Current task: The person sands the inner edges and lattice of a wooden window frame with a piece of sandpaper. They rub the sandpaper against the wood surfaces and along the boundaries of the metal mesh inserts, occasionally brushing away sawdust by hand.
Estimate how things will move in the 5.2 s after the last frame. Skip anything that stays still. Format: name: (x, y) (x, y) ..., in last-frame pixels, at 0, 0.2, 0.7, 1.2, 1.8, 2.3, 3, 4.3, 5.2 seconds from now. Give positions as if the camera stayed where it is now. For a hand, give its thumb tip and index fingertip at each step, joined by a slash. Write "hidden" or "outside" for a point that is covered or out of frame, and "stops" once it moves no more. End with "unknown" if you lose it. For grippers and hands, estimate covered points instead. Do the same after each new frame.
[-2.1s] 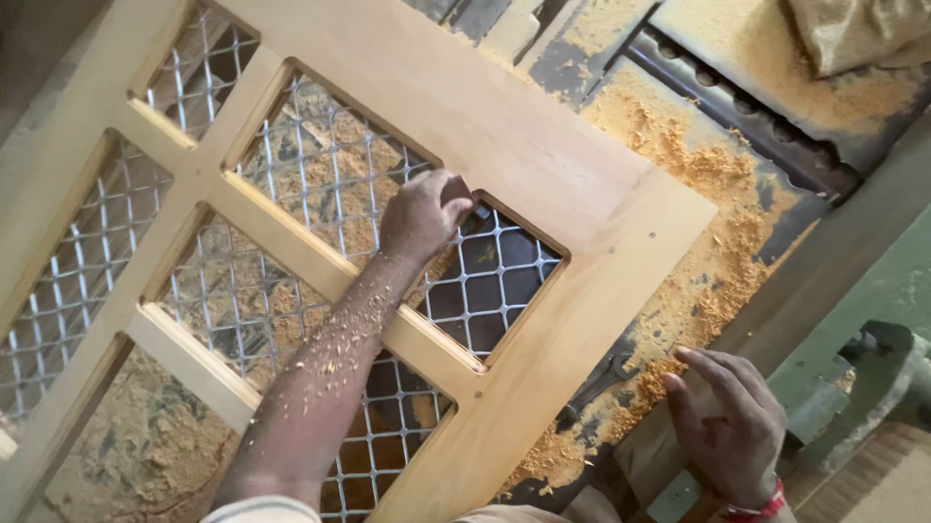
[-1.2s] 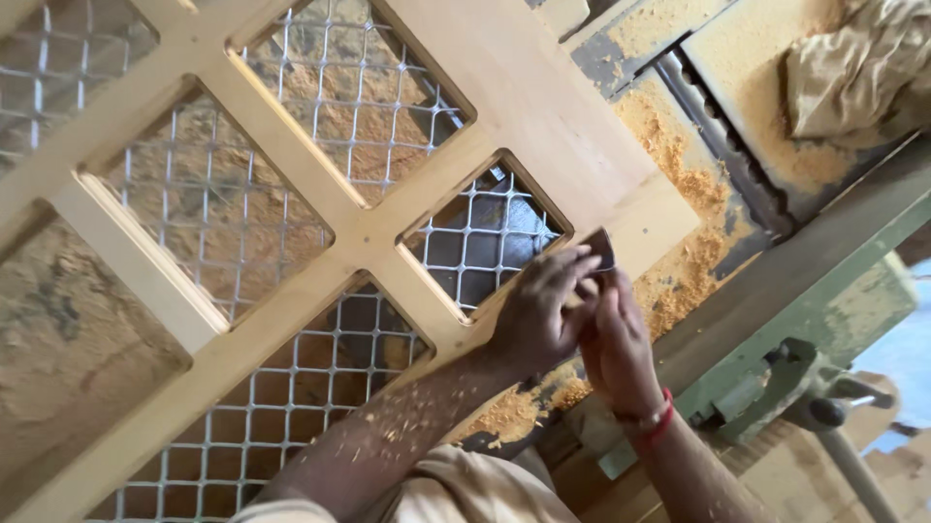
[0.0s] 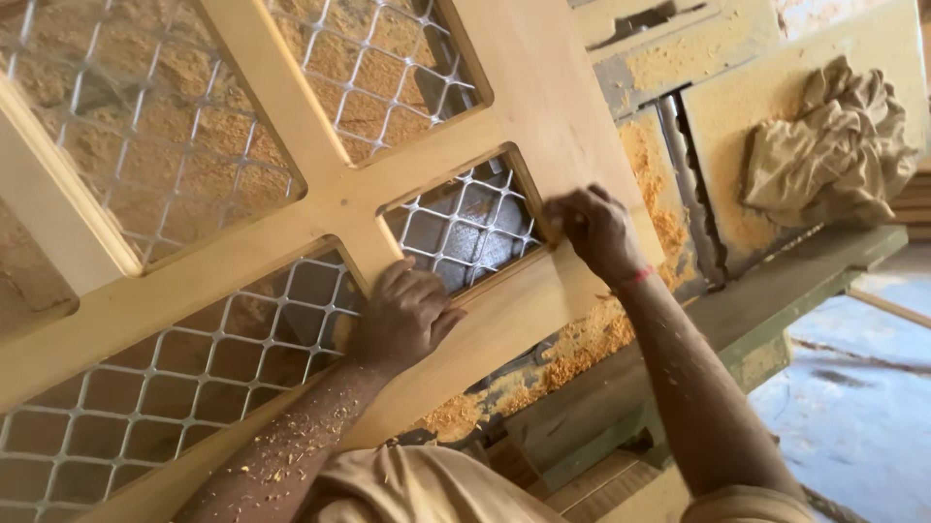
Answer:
small piece of brown sandpaper: (559, 212) (553, 240) (518, 291) (514, 275) (443, 332) (426, 284) (418, 238) (401, 180) (405, 170)
left hand: (464, 314)/(443, 301) (464, 314)/(443, 301) (451, 313)/(445, 306) (403, 305)/(408, 287) (386, 291)/(393, 274) (408, 312)/(381, 251) (402, 305)/(385, 250) (350, 206)/(339, 153) (351, 191)/(343, 147)
right hand: (557, 214)/(554, 209) (569, 245)/(564, 234) (537, 291)/(512, 295) (513, 283)/(496, 281) (448, 338)/(433, 324) (443, 282)/(433, 265) (412, 238)/(408, 217) (410, 187)/(403, 164) (413, 180)/(404, 167)

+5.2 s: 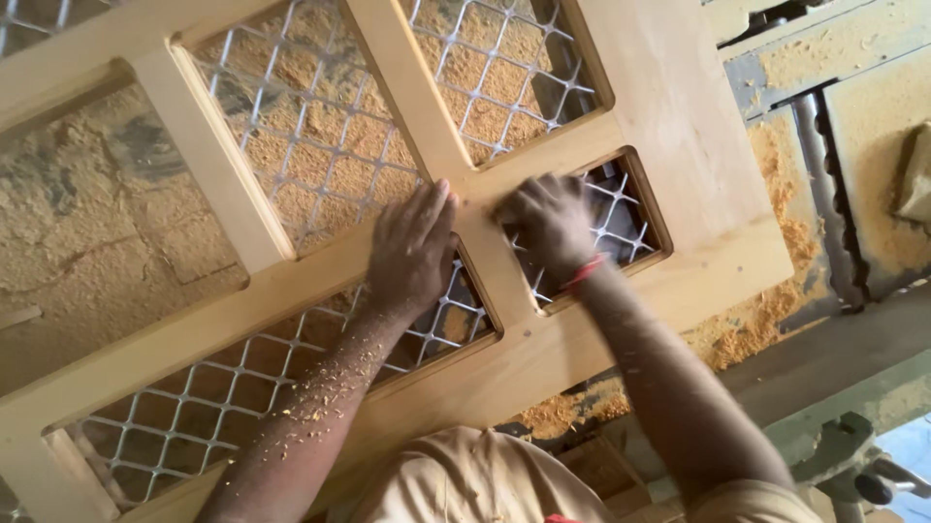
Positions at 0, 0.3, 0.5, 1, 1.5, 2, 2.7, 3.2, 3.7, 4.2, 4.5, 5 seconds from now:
small piece of brown sandpaper: (505, 212) (620, 159) (516, 228) (741, 368) (618, 404) (358, 247) (400, 206) (380, 236) (395, 229) (424, 183) (380, 14) outside
left hand: (456, 233)/(452, 195) (453, 238)/(447, 196) (453, 232)/(439, 190) (378, 296)/(347, 260) (362, 313)/(317, 274) (292, 324)/(201, 279) (283, 325)/(231, 274) (319, 325)/(246, 268) (346, 311)/(281, 266) (385, 292)/(351, 245) (375, 287)/(345, 235) (370, 272)/(330, 216)
right hand: (511, 221)/(504, 211) (614, 160)/(623, 160) (531, 237)/(521, 233) (732, 369)/(731, 372) (608, 411)/(593, 390) (363, 258)/(345, 258) (394, 232)/(378, 237) (348, 243)/(332, 246) (403, 231)/(384, 237) (424, 176)/(427, 155) (377, 16)/(388, 16) outside

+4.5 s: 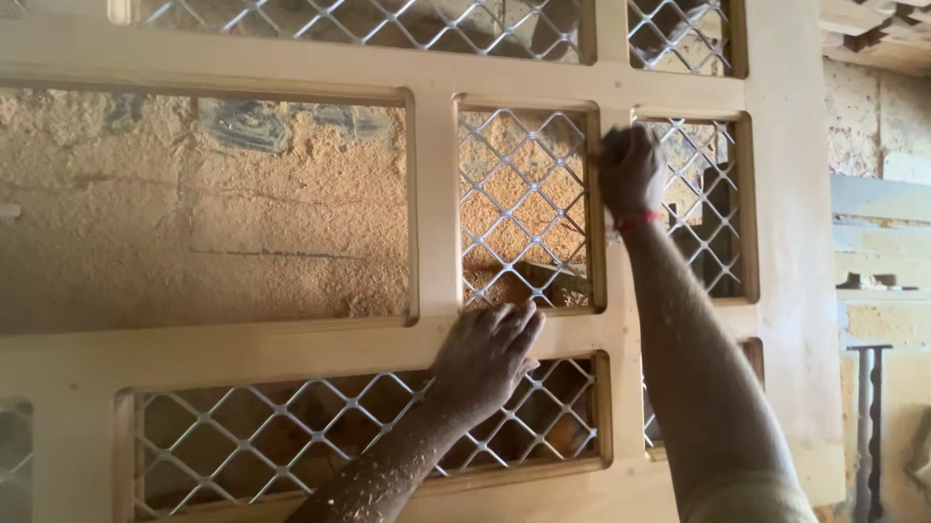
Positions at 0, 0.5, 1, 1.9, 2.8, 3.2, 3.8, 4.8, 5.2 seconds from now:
small piece of brown sandpaper: (610, 145) (617, 134) (611, 113) (587, 326) (630, 343) (748, 323) (676, 317) (785, 273) (769, 236)
left hand: (537, 367)/(538, 312) (536, 351)/(533, 291) (537, 352)/(537, 295) (528, 381)/(527, 326) (520, 386)/(518, 331) (605, 375)/(596, 315) (615, 372)/(602, 313) (602, 362)/(601, 306) (607, 356)/(608, 297)
right hand: (606, 145)/(615, 150) (626, 124)/(628, 125) (617, 99)/(624, 108) (590, 341)/(575, 329) (645, 359)/(619, 351) (738, 332)/(721, 319) (696, 329)/(673, 321) (780, 278)/(789, 278) (767, 230)/(779, 228)

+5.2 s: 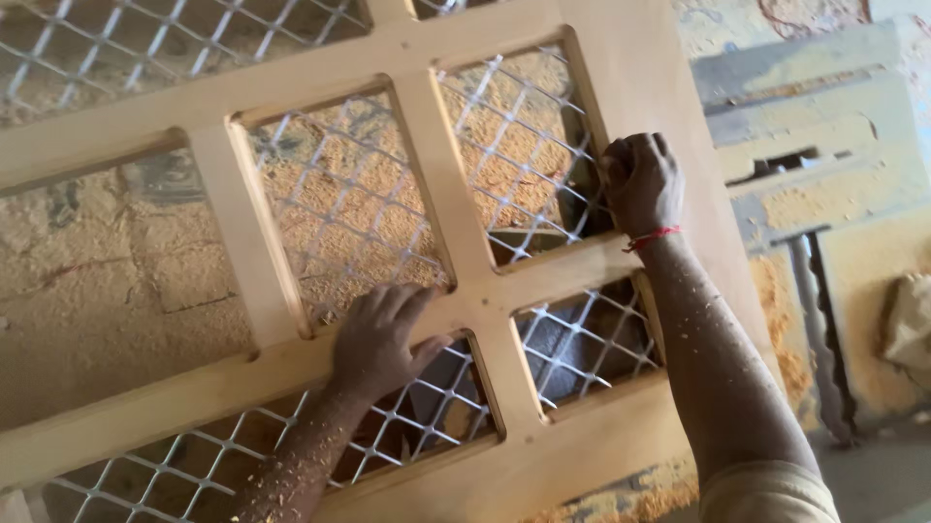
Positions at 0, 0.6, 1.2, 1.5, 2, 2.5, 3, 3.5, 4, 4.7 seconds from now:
small piece of brown sandpaper: (612, 161) (590, 31) (582, 55) (623, 220) (537, 284) (490, 270) (461, 122) (467, 148) (493, 266) (461, 236)
left hand: (450, 342)/(434, 283) (449, 346)/(428, 289) (449, 341)/(428, 284) (447, 348)/(432, 293) (461, 354)/(446, 293) (466, 356)/(451, 297) (463, 352)/(447, 296) (459, 349)/(441, 294) (453, 354)/(438, 299) (480, 248)/(472, 238)
right hand: (609, 156)/(620, 150) (590, 26)/(603, 8) (570, 48)/(592, 47) (627, 217)/(636, 208) (556, 298)/(531, 296) (486, 257)/(487, 249) (459, 120)/(457, 117) (469, 137)/(468, 138) (501, 268)/(493, 271) (463, 286)/(476, 236)

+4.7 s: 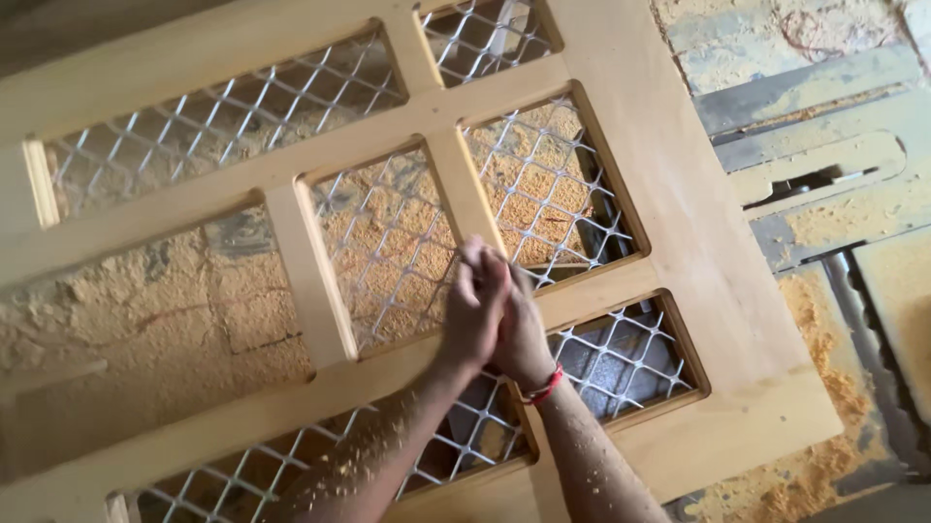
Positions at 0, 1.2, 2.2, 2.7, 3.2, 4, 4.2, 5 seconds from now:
small piece of brown sandpaper: (480, 257) (527, 30) (544, 30) (570, 46) (539, 25) (520, 43) (465, 62) (472, 306)
left hand: (498, 267)/(493, 260) (529, 38)/(521, 3) (548, 37)/(537, 14) (582, 53)/(566, 53) (557, 34)/(531, 25) (528, 59)/(510, 28) (470, 67)/(454, 70) (399, 375)/(371, 334)
right hand: (484, 302)/(491, 255) (543, 219)/(547, 207) (532, 219)/(536, 209) (535, 217)/(539, 207) (532, 218)/(535, 207) (528, 219)/(532, 207) (526, 219)/(530, 208) (472, 281)/(475, 267)

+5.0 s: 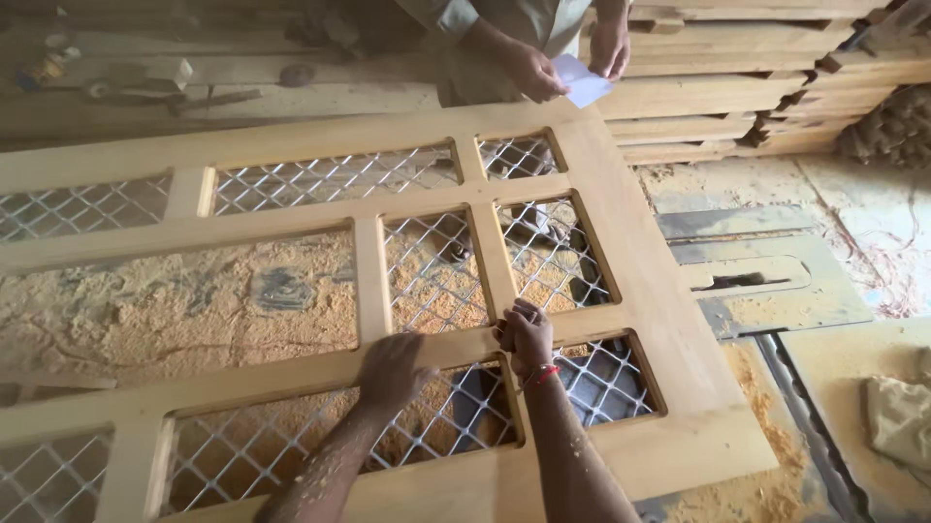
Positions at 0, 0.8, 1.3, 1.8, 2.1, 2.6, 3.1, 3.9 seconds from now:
small piece of brown sandpaper: (503, 328) (462, 334) (406, 351) (379, 374) (426, 367) (379, 387) (310, 372) (241, 403)
left hand: (437, 372)/(422, 334) (368, 390)/(347, 340) (373, 391)/(350, 350) (350, 394)/(329, 356) (350, 393)/(327, 353) (277, 397)/(252, 359) (203, 409)/(158, 376) (123, 439)/(95, 422)
right hand: (508, 307)/(509, 299) (462, 347)/(453, 334) (423, 356)/(410, 355) (397, 379)/(380, 376) (427, 366)/(425, 361) (375, 388)/(376, 374) (323, 378)/(319, 369) (236, 415)/(242, 400)

